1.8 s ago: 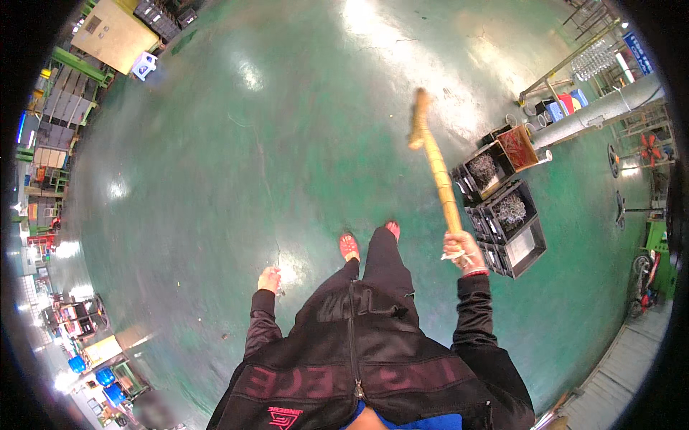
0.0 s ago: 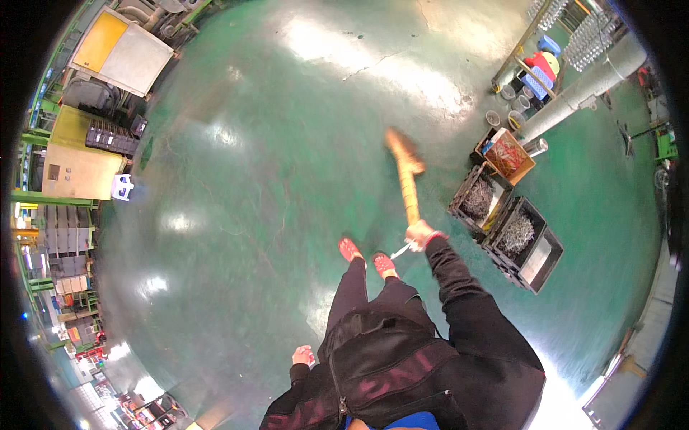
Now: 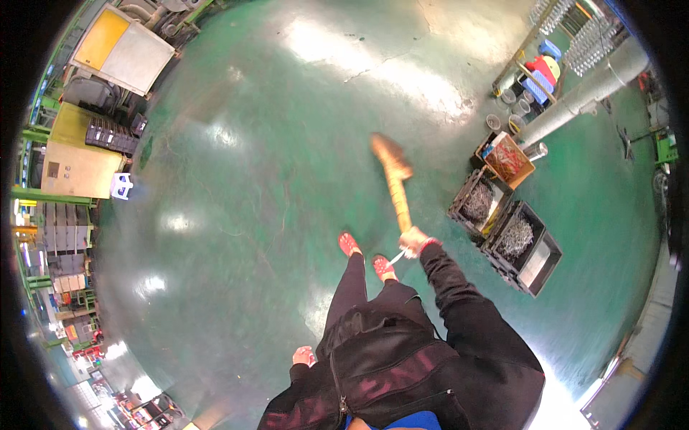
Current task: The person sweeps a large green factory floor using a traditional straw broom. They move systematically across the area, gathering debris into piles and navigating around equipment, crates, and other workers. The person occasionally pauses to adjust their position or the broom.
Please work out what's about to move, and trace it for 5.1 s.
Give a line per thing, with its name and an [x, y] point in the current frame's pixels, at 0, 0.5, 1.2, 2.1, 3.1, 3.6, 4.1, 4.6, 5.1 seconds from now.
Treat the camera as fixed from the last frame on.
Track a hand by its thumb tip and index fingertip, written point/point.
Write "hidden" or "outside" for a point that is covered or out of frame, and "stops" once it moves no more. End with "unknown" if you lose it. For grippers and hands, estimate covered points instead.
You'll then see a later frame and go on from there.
straw broom: [395, 187] [333, 140] [417, 78] [423, 21] outside [490, 20] [454, 12] [486, 12] outside
left hand: [308, 351]/[309, 348] [272, 275]/[273, 272] [293, 200]/[297, 201] [285, 114]/[288, 113] [321, 39]/[323, 39] [335, 39]/[338, 40] [339, 39]/[342, 40] [358, 24]/[360, 24] [434, 11]/[430, 15]
right hand: [404, 241]/[405, 241] [369, 199]/[373, 197] [400, 117]/[402, 118] [429, 52]/[431, 53] [430, 3]/[425, 3] [484, 24]/[485, 27] [457, 26]/[458, 29] [473, 16]/[474, 18] outside

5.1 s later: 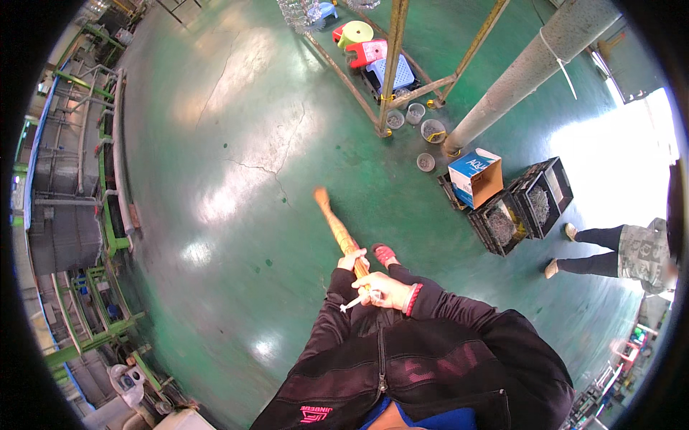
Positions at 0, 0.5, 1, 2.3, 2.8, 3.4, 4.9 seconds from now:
straw broom: [342, 236] [350, 211] [415, 141] [376, 142] [369, 150] [333, 145] [384, 132]
left hand: [361, 249]/[364, 255] [327, 256]/[327, 243] [411, 162]/[407, 159] [345, 163]/[351, 150] [335, 157]/[343, 149] [310, 170]/[307, 167] [344, 138]/[355, 135]
right hand: [356, 280]/[360, 286] [441, 230]/[436, 231] [472, 268]/[470, 267] [449, 209]/[447, 209] [437, 217]/[436, 217] [472, 211]/[472, 208] [426, 267]/[427, 265]

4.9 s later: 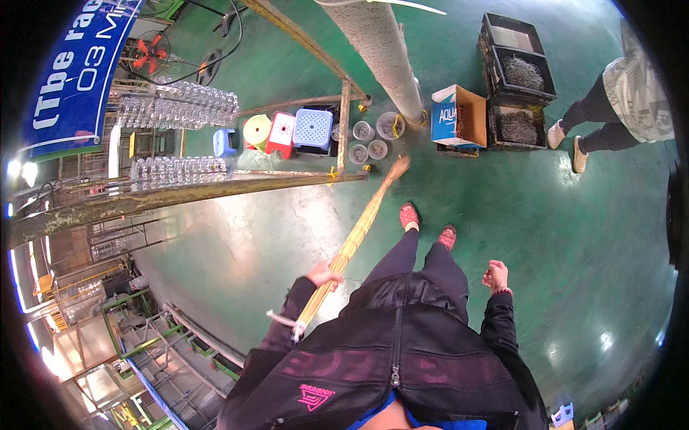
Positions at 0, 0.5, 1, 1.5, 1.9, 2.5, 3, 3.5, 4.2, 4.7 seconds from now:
straw broom: [357, 234] [410, 224] [401, 217] [450, 240] [470, 252] [467, 246] [466, 244] [466, 244] [465, 243] [470, 249]
yellow plastic strap: [395, 126] [395, 126] [395, 126] [395, 126] [395, 126] [395, 126] [395, 126] [382, 138] [496, 112] hidden
left hand: [340, 281]/[345, 261] [398, 256]/[402, 245] [399, 250]/[398, 239] [419, 244]/[418, 246] [400, 156]/[394, 153] [389, 125]/[389, 118] [393, 153]/[397, 142] [380, 124]/[378, 118] [481, 107]/[482, 106] [447, 176]/[458, 174]
right hand: [491, 267]/[491, 262] [511, 342]/[511, 339] [490, 275]/[490, 271] [439, 237]/[437, 241] [463, 265]/[460, 268] [446, 278]/[445, 280] [443, 275]/[441, 279] unknown

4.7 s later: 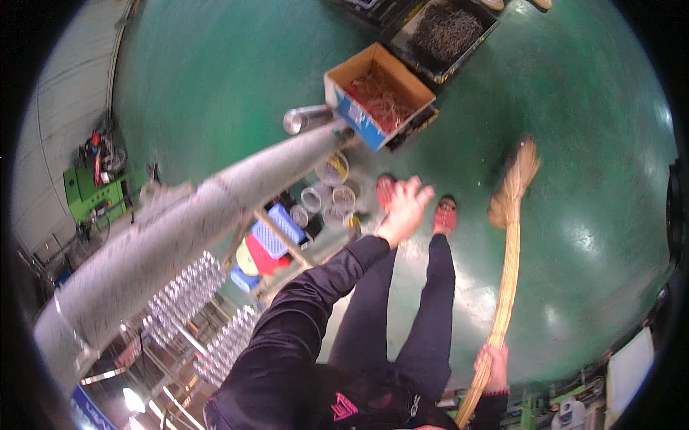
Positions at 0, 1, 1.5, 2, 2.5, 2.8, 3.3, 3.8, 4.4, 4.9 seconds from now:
straw broom: [509, 269] [373, 339] [428, 322] [501, 359] [454, 370] [512, 365] [557, 383] [431, 322] [596, 279] [615, 331]
left hand: [417, 207]/[427, 192] [364, 368]/[360, 368] [438, 346]/[437, 346] [461, 378]/[459, 378] [463, 374]/[460, 374] [499, 372]/[496, 371] [526, 396]/[527, 395] [449, 316]/[451, 321] [591, 296]/[585, 299] [588, 355]/[586, 354]
right hand: [489, 348]/[492, 340] [491, 338]/[492, 333] [489, 381]/[487, 380] [531, 380]/[531, 375] [530, 376]/[530, 371] [524, 377]/[524, 373] [532, 374]/[533, 369] [522, 375]/[521, 372] [550, 376]/[554, 370] [561, 374]/[560, 373]

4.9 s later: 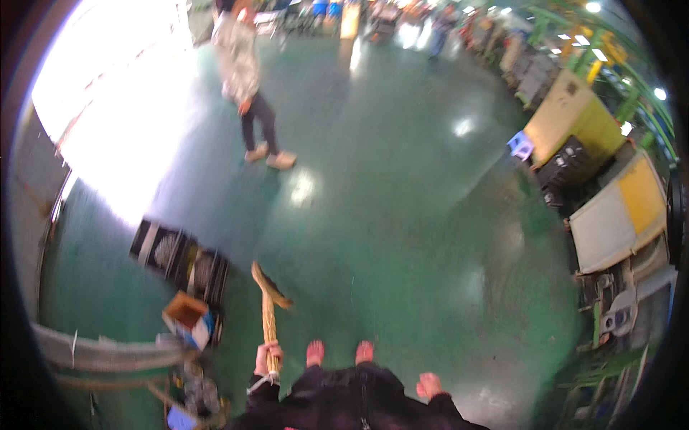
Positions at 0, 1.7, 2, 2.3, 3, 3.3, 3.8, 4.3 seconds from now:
straw broom: [268, 317] outside [273, 371] [316, 293] [288, 296] [365, 254] [424, 230] [409, 354]
left hand: [272, 340]/[273, 342] outside [306, 378]/[304, 379] [336, 319]/[330, 317] [305, 304]/[304, 305] [366, 269]/[365, 272] [390, 259]/[393, 252] [387, 351]/[386, 344]
right hand: [423, 377]/[422, 378] [430, 336]/[426, 333] [436, 347]/[432, 345] [463, 364]/[460, 361] [446, 367]/[445, 364] [430, 359]/[430, 355] [407, 368]/[407, 365] [396, 379]/[397, 377]

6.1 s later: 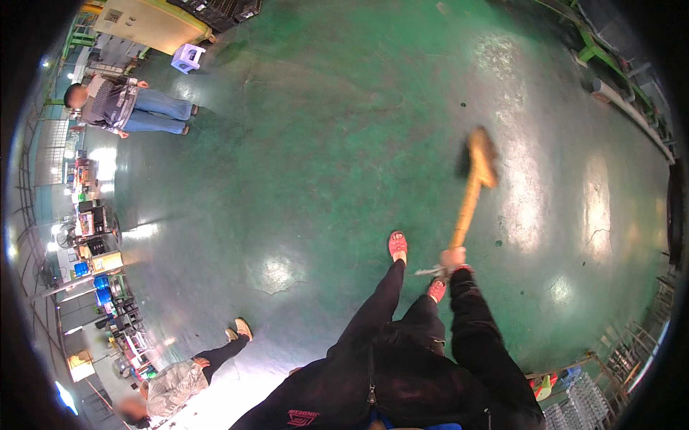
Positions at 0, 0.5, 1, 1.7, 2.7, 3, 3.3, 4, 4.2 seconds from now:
straw broom: [470, 196] [356, 165] [556, 124] [359, 61] outside outside [242, 24] outside outside
left hand: [311, 368]/[311, 368] [318, 301]/[317, 291] [336, 262]/[338, 262] [336, 255]/[338, 252] [292, 127]/[298, 129] [270, 113]/[277, 115] [287, 112]/[290, 113] [252, 109]/[255, 111] [251, 95]/[256, 100]
right hand: [445, 254]/[452, 253] [397, 232]/[404, 234] [542, 140]/[543, 144] [381, 101]/[389, 100] outside [331, 9]/[334, 10] [264, 22]/[267, 19] outside [249, 7]/[250, 8]

